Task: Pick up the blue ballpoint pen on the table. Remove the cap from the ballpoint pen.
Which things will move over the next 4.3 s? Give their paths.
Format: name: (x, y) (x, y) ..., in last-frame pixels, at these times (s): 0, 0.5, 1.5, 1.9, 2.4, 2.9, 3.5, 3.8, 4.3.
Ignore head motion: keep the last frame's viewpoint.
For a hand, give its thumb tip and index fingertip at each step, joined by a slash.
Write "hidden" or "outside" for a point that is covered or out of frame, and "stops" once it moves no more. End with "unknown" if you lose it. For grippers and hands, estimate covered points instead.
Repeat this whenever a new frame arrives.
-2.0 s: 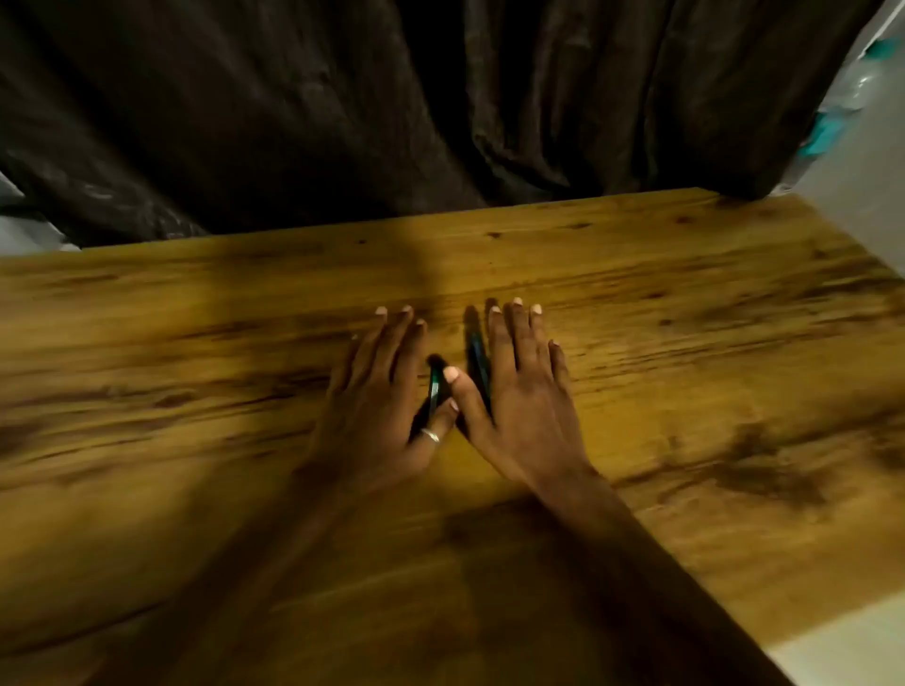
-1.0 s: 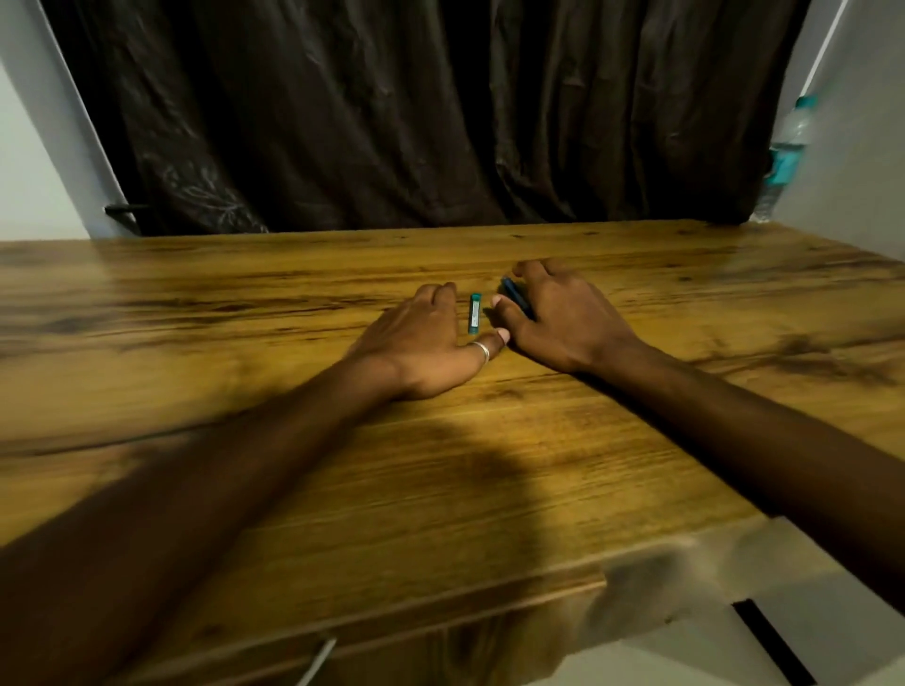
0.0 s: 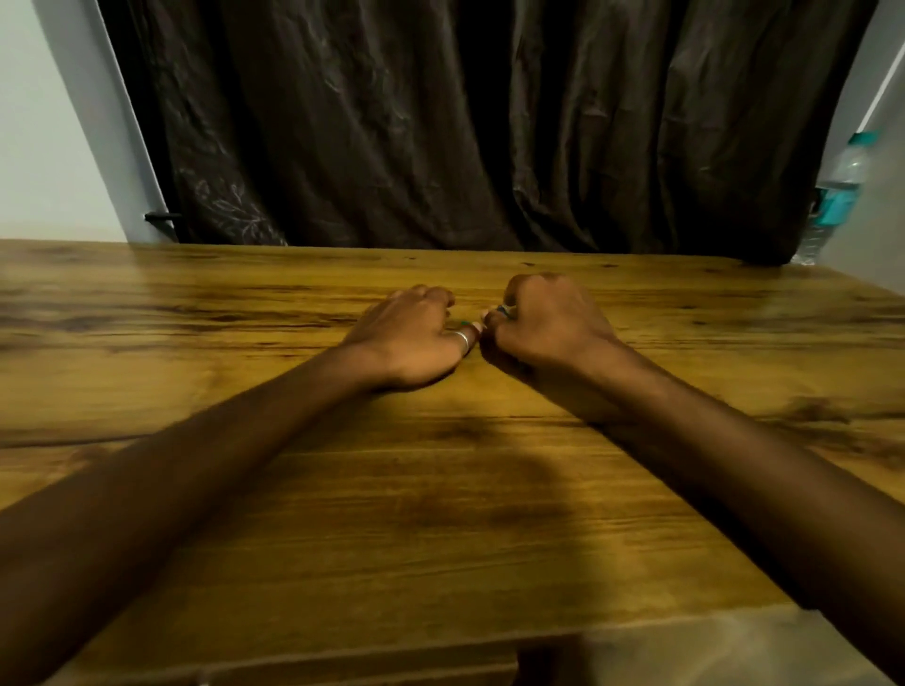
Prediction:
blue pen: (506, 311) (520, 325) (471, 315) (472, 332) (461, 311) (462, 314) (460, 314) (447, 308) (462, 297)
small clear pen cap: hidden hidden (499, 236) (523, 229) hidden hidden (522, 339) stops
tiny white plug: hidden hidden hidden (505, 265) (483, 239) (484, 243) (494, 244) hidden hidden
left hand: (480, 323)/(453, 295) (464, 284)/(468, 276) (479, 287)/(493, 284) (483, 306)/(493, 301) (468, 286)/(478, 279) (471, 290)/(481, 284) stops
right hand: (484, 312)/(513, 320) (495, 298)/(510, 306) (498, 240)/(490, 244) (520, 235)/(512, 240) (515, 336)/(510, 335) (526, 350)/(517, 336) (509, 248)/(500, 251) (509, 259)/(499, 260) (510, 269)/(501, 271)

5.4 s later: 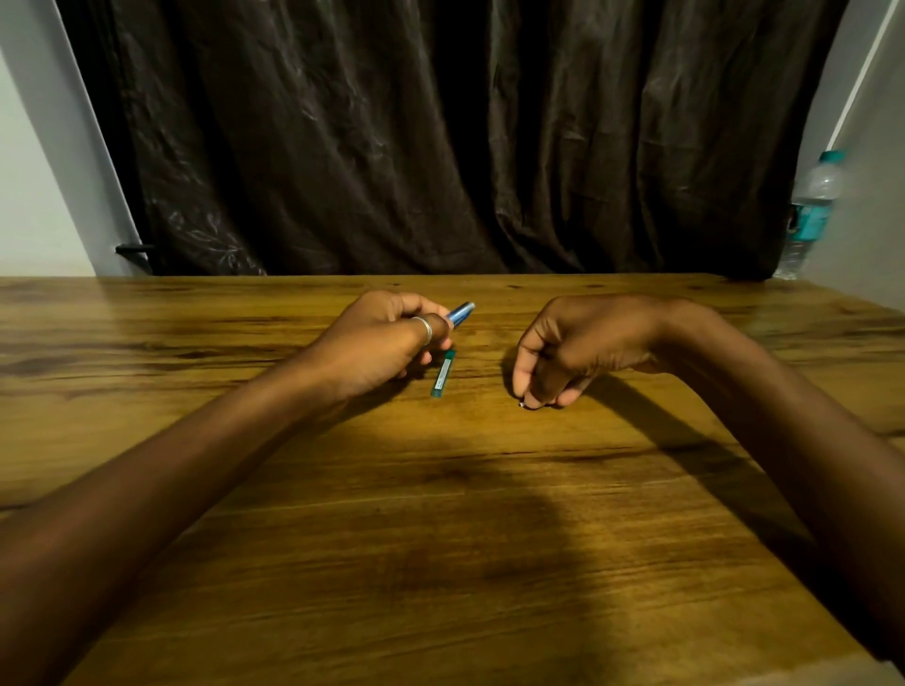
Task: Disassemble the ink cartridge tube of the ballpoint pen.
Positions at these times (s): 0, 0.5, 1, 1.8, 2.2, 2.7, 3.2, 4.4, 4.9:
blue pen: (447, 322) (435, 345) (424, 346) (408, 328) (406, 311) (404, 303) (385, 297) (391, 302) (396, 303)
green refill tube with white label: (443, 375) (446, 366) (443, 367) (443, 342) (440, 328) (439, 321) (421, 316) (424, 323) (430, 320)
small green tube cap: (450, 354) (450, 354) (457, 359) (462, 332) (461, 318) (464, 312) (479, 318) (474, 377) (474, 377)
left hand: (442, 322)/(458, 322) (475, 365)/(436, 363) (443, 362)/(423, 361) (441, 346)/(437, 350) (441, 332)/(445, 333) (442, 327)/(440, 325) (422, 321)/(420, 322) (426, 327)/(426, 327) (429, 326)/(433, 320)
right hand: (537, 403)/(518, 395) (499, 342)/(488, 343) (485, 328)/(485, 336) (470, 321)/(465, 333) (472, 316)/(462, 319) (472, 310)/(465, 315) (487, 311)/(481, 317) (469, 319)/(464, 315) (464, 320)/(453, 305)

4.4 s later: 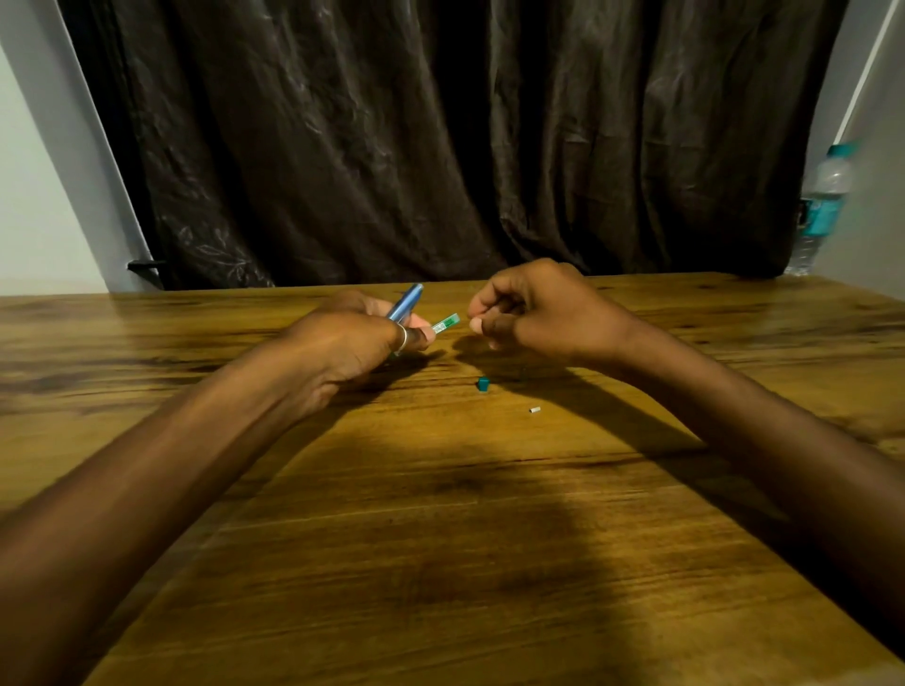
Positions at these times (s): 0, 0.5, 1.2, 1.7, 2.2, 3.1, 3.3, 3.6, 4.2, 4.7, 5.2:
blue pen: (399, 311) (403, 311) (374, 274) (374, 275) (404, 309) (391, 298) (387, 289) (387, 289) (386, 289) (379, 284) (378, 286)
green refill tube with white label: (433, 331) (439, 328) (423, 294) (422, 295) (430, 334) (425, 316) (423, 308) stops
left hand: (434, 335)/(434, 335) (437, 334)/(441, 328) (434, 287)/(423, 279) (432, 292)/(421, 286) (443, 335)/(443, 328) (432, 317)/(439, 297) (431, 310)/(438, 284) (428, 308)/(441, 285) (432, 309)/(439, 276) (433, 303)/(422, 307) (433, 307)/(422, 309)
right hand: (476, 326)/(472, 322) (472, 327)/(461, 313) (467, 328)/(450, 312) (471, 327)/(454, 310) (473, 321)/(464, 303) (464, 340)/(446, 332) (461, 336)/(446, 322) stops

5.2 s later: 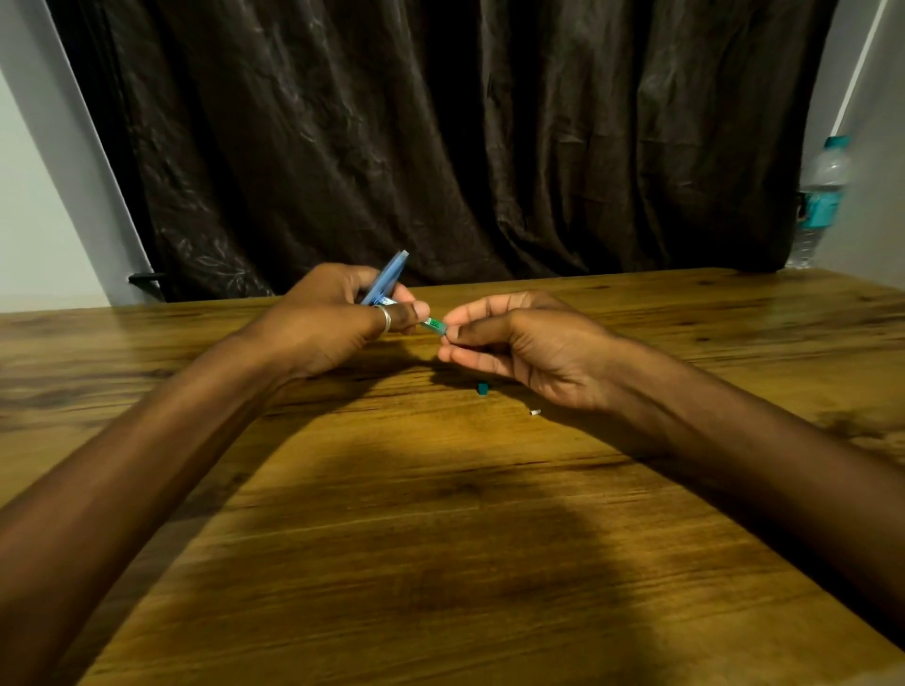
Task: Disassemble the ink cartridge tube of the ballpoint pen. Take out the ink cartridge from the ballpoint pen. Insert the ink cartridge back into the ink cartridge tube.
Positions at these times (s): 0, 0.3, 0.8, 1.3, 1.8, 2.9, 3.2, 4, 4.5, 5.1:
blue pen: (375, 293) (381, 311) (380, 333) (392, 366) (386, 338) (391, 343) (392, 342) (403, 348) (394, 356) (388, 360)
green refill tube with white label: (416, 315) (425, 334) (408, 357) (418, 394) (398, 398) stops
thin refill stick: hidden hidden (486, 315) (485, 311) (470, 287) (471, 294) (469, 293) hidden hidden hidden
left hand: (430, 312)/(419, 315) (430, 340)/(431, 338) (416, 358)/(410, 363) (433, 392)/(425, 381) (418, 302)/(444, 297) (425, 304)/(454, 299) (426, 304)/(455, 298) (437, 311)/(461, 316) (433, 310)/(454, 315) (435, 313)/(449, 325)
right hand: (456, 338)/(444, 325) (460, 334)/(452, 322) (504, 308)/(499, 301) (510, 304)/(504, 297) (507, 274)/(505, 256) (498, 279)/(501, 259) (496, 278)/(498, 259) (459, 299)/(463, 281) (475, 316)/(471, 311) (476, 327)/(469, 321)

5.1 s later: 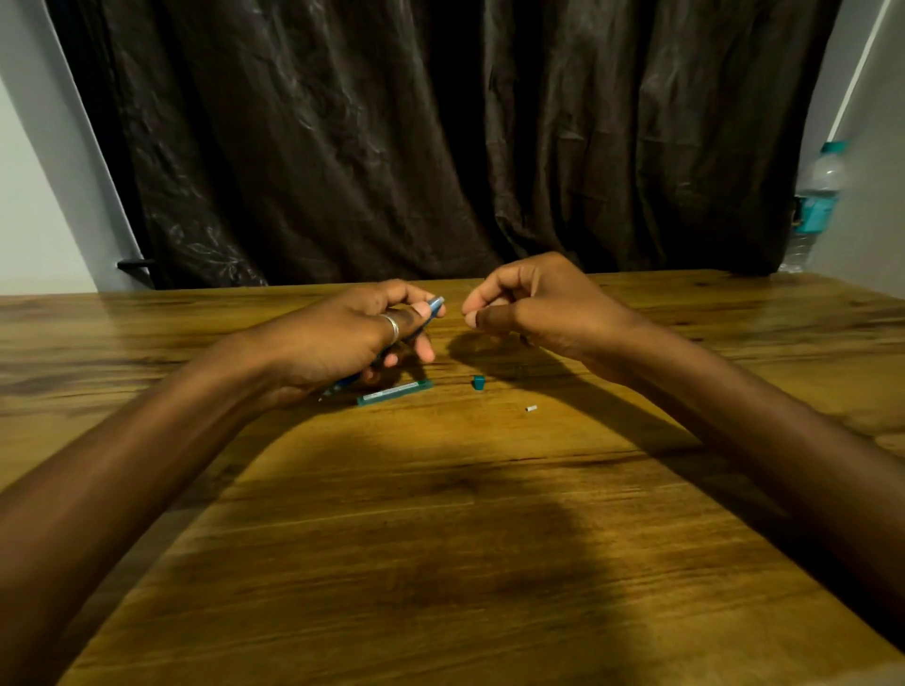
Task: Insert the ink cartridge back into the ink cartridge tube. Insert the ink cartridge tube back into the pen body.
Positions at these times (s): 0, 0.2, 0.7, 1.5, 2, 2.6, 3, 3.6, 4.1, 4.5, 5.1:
blue pen: (385, 352) (390, 332) (391, 362) (387, 334) (389, 336) (392, 327) (394, 324) (400, 336) (407, 365) (404, 361) (415, 339)
green refill tube with white label: (393, 392) (393, 392) (415, 389) (401, 366) (403, 367) (412, 357) (415, 352) (434, 357) (438, 387) (438, 389) (414, 392)
tiny white plug: (532, 407) (532, 407) (532, 407) (532, 407) (532, 407) (532, 407) (532, 407) (532, 407) (532, 407) (506, 360) (467, 289)
small green tube cap: (479, 382) (479, 382) (479, 382) (477, 387) (476, 390) (453, 327) (451, 331) (450, 351) (455, 383) stops
left hand: (433, 306)/(447, 319) (437, 346)/(428, 354) (429, 388)/(418, 386) (426, 354)/(422, 359) (429, 356)/(427, 359) (437, 343)/(439, 348) (436, 342)/(440, 345) (445, 356)/(442, 358) (449, 384)/(445, 385) (455, 375)/(443, 376) (448, 313)/(454, 337)
right hand: (474, 321)/(467, 315) (472, 325)/(466, 319) (469, 368)/(462, 369) (480, 402)/(461, 386) (480, 393)/(461, 382) (474, 327)/(462, 307) (472, 330)/(464, 309) (464, 347)/(458, 319) (525, 403)/(513, 394) (527, 405)/(509, 404) (479, 293)/(470, 286)

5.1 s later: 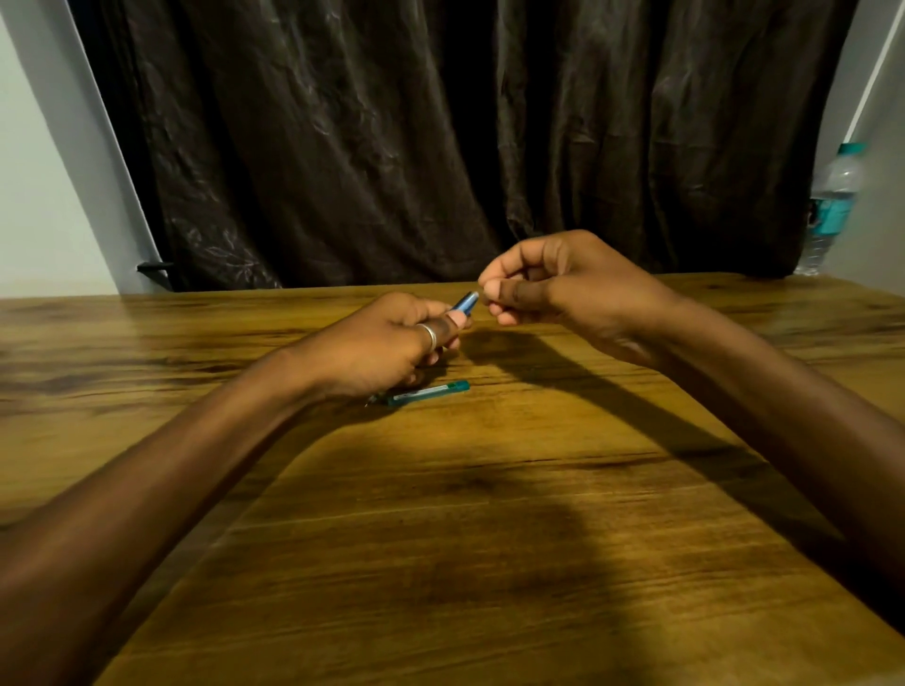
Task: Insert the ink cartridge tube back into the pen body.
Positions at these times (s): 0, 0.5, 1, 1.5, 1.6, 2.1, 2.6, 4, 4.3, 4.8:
blue pen: (428, 341) (429, 343) (428, 344) (426, 350) (427, 349) (423, 354) (425, 350) (425, 349) (430, 340) (492, 282)
small clear pen cap: (530, 373) (530, 373) (530, 373) (530, 373) (530, 373) (530, 373) (530, 373) hidden (483, 273) hidden
left hand: (462, 315)/(467, 339) (461, 316)/(483, 331) (462, 318)/(488, 334) (462, 326)/(485, 341) (462, 326)/(485, 341) (468, 337)/(481, 370) (459, 328)/(482, 343) (465, 324)/(466, 357) (465, 306)/(479, 332) (484, 303)/(508, 337)
right hand: (492, 295)/(483, 288) (490, 287)/(477, 284) (488, 295)/(479, 295) (486, 301)/(481, 304) (488, 301)/(483, 301) (490, 312)/(483, 317) (495, 284)/(492, 289) (485, 307)/(476, 286) (474, 281)/(465, 280) (505, 192)/(473, 225)

